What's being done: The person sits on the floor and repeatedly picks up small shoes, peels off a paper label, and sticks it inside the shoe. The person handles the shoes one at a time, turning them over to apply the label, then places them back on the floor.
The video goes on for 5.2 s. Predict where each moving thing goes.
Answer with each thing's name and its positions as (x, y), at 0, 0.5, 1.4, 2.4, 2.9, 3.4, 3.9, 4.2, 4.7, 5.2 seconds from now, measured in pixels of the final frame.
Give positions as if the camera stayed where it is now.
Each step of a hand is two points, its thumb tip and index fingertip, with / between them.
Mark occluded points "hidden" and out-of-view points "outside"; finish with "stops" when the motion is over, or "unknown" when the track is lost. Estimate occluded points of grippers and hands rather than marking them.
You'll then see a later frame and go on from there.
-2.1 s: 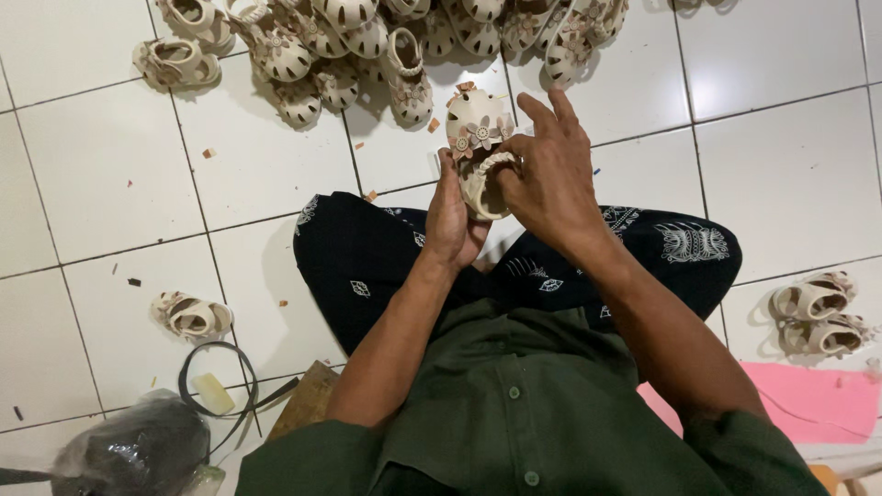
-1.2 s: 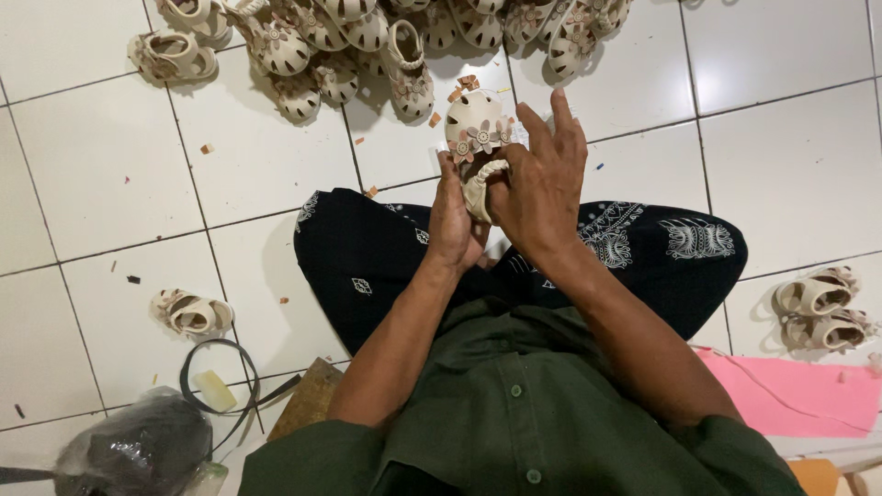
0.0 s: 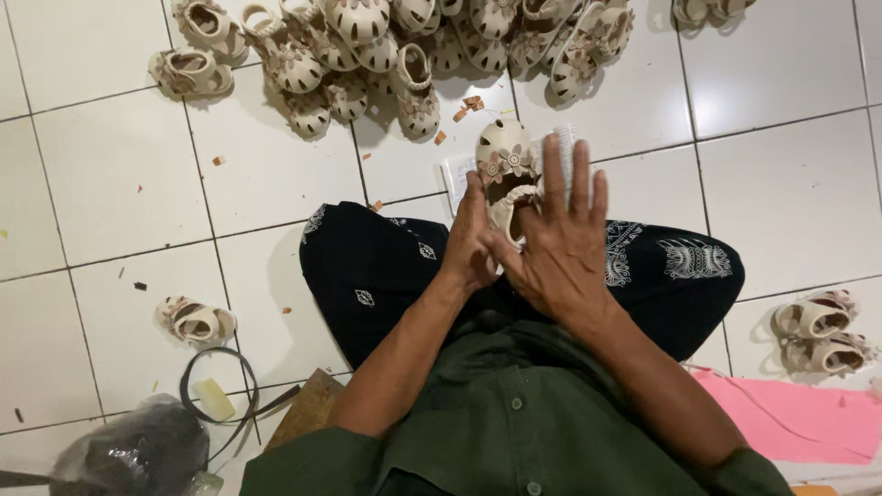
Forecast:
cream toddler sandal with flowers: (509, 179) (668, 177) (807, 278) stops
cream toddler sandal with flowers: hidden hidden hidden (507, 78) (532, 164) (525, 171) (452, 182) (418, 191) stops
left hand: (472, 187)/(510, 164) (501, 188)/(527, 191) (462, 210)/(483, 222) (415, 81)/(415, 39) (488, 141)/(491, 74) (493, 201)/(467, 92) (406, 175)/(402, 146) (431, 183)/(436, 175) (444, 185)/(444, 183) (466, 180)/(455, 178)
right hand: (487, 231)/(527, 219) (673, 207)/(677, 195) (784, 218)/(792, 221) (564, 58)/(486, 65) (594, 174)/(510, 173) (600, 156)/(509, 171) (505, 160)/(492, 162) (438, 216)/(441, 200) (479, 197)/(481, 185) (503, 195)/(520, 163)

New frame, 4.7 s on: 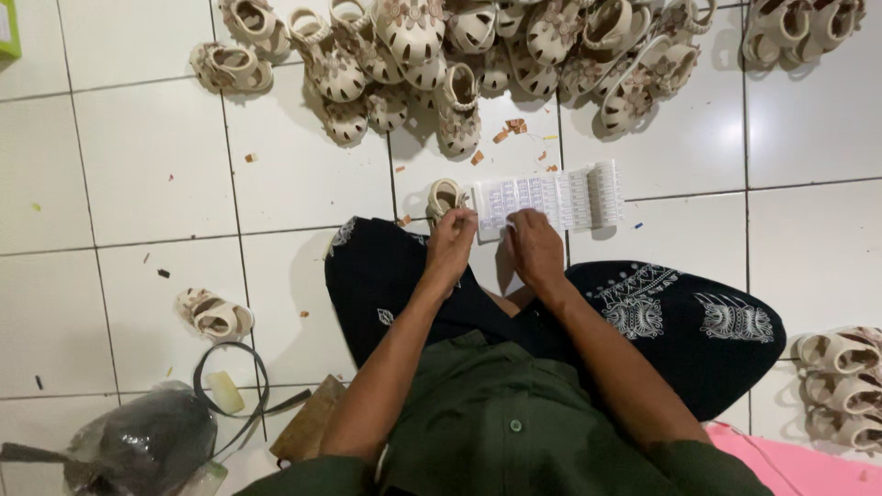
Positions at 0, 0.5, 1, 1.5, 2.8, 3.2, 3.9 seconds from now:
curled white sheet of labels: (547, 201) (571, 197) (600, 201) (589, 211) (607, 220) (611, 214) (603, 216)
left hand: (472, 217)/(472, 212) (495, 211)/(484, 205) (546, 207)/(555, 212) (563, 224)/(565, 238) (588, 235)/(584, 218) (591, 236)/(584, 217) (584, 230)/(572, 207)
right hand: (507, 232)/(510, 220) (532, 230)/(553, 198) (554, 242)/(574, 217) (576, 259)/(595, 240) (595, 251)/(613, 239) (598, 250)/(616, 241) (591, 257)/(600, 246)

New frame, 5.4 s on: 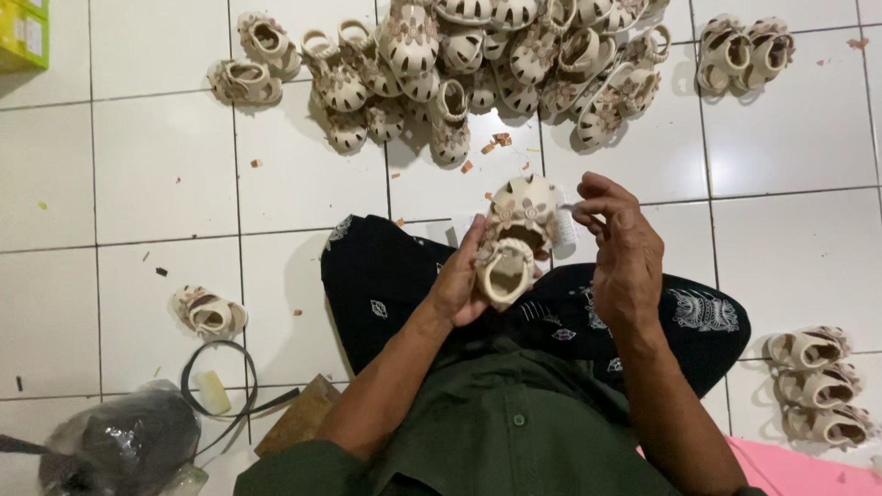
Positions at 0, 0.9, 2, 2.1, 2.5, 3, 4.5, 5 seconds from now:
cream toddler sandal with flowers: (515, 240) (521, 222) (507, 215) (507, 218) (501, 230) (501, 230) (306, 175) (220, 107)
left hand: (477, 219)/(529, 228) (477, 218)/(531, 227) (468, 218)/(517, 213) (467, 223)/(513, 213) (462, 229)/(518, 231) (461, 235)/(511, 225) (282, 189)/(304, 174) (206, 103)/(218, 110)
right hand: (619, 213)/(579, 208) (533, 249)/(533, 240) (528, 254)/(524, 237) (525, 258)/(525, 235) (550, 267)/(572, 238) (480, 294)/(510, 277) (513, 271)/(510, 241) (535, 250)/(538, 226)

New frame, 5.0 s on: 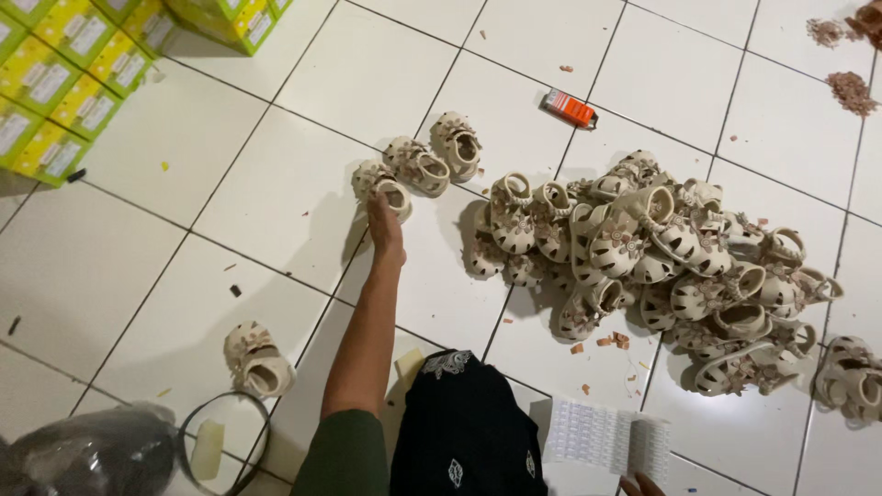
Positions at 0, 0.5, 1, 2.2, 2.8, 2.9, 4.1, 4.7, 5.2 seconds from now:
cream toddler sandal with flowers: (380, 189) (426, 158) (425, 174) stops
cream toddler sandal with flowers: (511, 214) (511, 214) (510, 222) outside outside outside (589, 448) (549, 471) (495, 489)
curled white sheet of labels: (608, 440) (608, 440) (608, 440) (608, 440) hidden hidden (591, 450) (624, 450) (614, 478)
left hand: (377, 186)/(374, 185) (442, 172)/(421, 156) (508, 216)/(513, 201) outside outside outside (610, 491)/(581, 399) (550, 451)/(572, 466) outside/(519, 459)
right hand: (601, 485)/(614, 460) outside/(628, 486) outside outside outside outside outside/(620, 495) outside/(640, 484) outside

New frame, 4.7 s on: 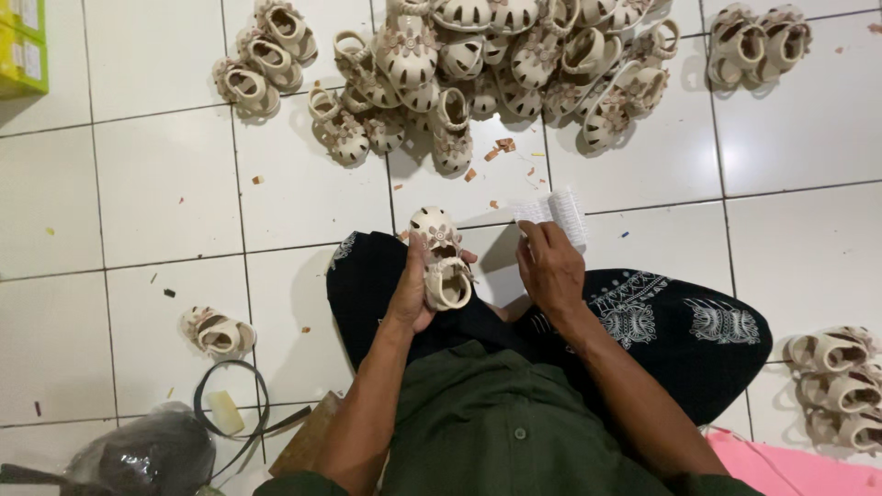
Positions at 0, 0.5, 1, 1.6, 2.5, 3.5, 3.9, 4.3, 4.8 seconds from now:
cream toddler sandal with flowers: (441, 258) (386, 289) (388, 305) (388, 305) (388, 305) (388, 305) (409, 280) (463, 260) (480, 253)
curled white sheet of labels: (549, 220) (517, 244) (547, 269) (552, 282) (581, 255) (562, 219) stops
small paper label: hidden hidden hidden hidden (577, 254) (414, 242) (432, 221) (496, 216) (491, 252)
left hand: (416, 237)/(459, 244) (404, 272)/(391, 256) (511, 256)/(541, 254) (519, 260)/(553, 264) (556, 245)/(577, 249) (345, 279)/(347, 290) (372, 279)/(413, 264) (436, 252)/(477, 236) (432, 242)/(492, 236)
right hand: (523, 242)/(524, 226) (531, 264)/(523, 248) (548, 292)/(565, 273) (561, 294)/(580, 276) (576, 267)/(591, 258) (421, 279)/(425, 241) (434, 279)/(445, 227) (490, 278)/(511, 221) (516, 281)/(507, 253)

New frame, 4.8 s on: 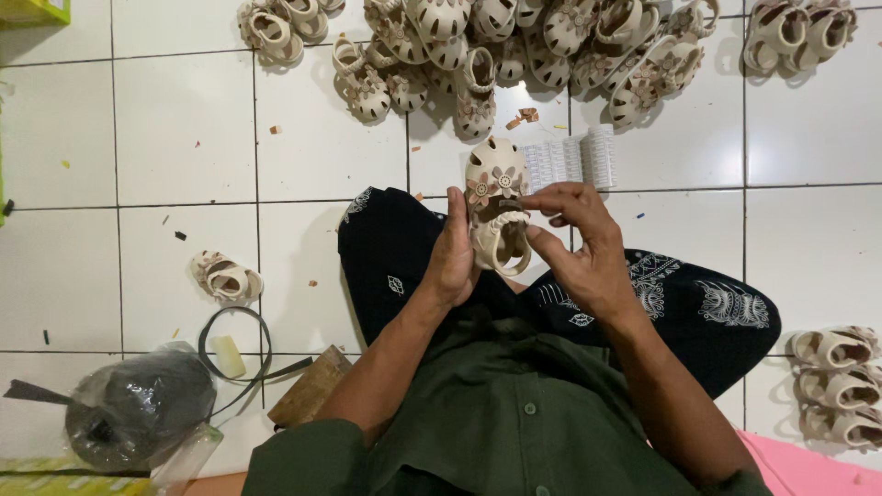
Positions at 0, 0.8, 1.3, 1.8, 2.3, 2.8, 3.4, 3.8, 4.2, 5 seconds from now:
cream toddler sandal with flowers: (498, 204) (505, 191) (511, 190) (514, 189) (516, 190) (516, 190) (519, 188) (520, 190) (519, 192) (551, 190)
left hand: (449, 192)/(510, 193) (466, 198)/(507, 187) (473, 192)/(512, 177) (480, 196)/(512, 180) (481, 198)/(510, 180) (481, 193)/(513, 177) (481, 193)/(520, 185) (485, 197)/(513, 179) (480, 192)/(522, 182) (504, 178)/(565, 184)
right hand: (531, 233)/(525, 205) (529, 222)/(521, 210) (536, 223)/(522, 206) (546, 221)/(536, 203) (546, 222)/(542, 201) (544, 224)/(541, 200) (546, 227)/(542, 212) (544, 225)/(544, 204) (534, 224)/(541, 200) (581, 241)/(606, 221)

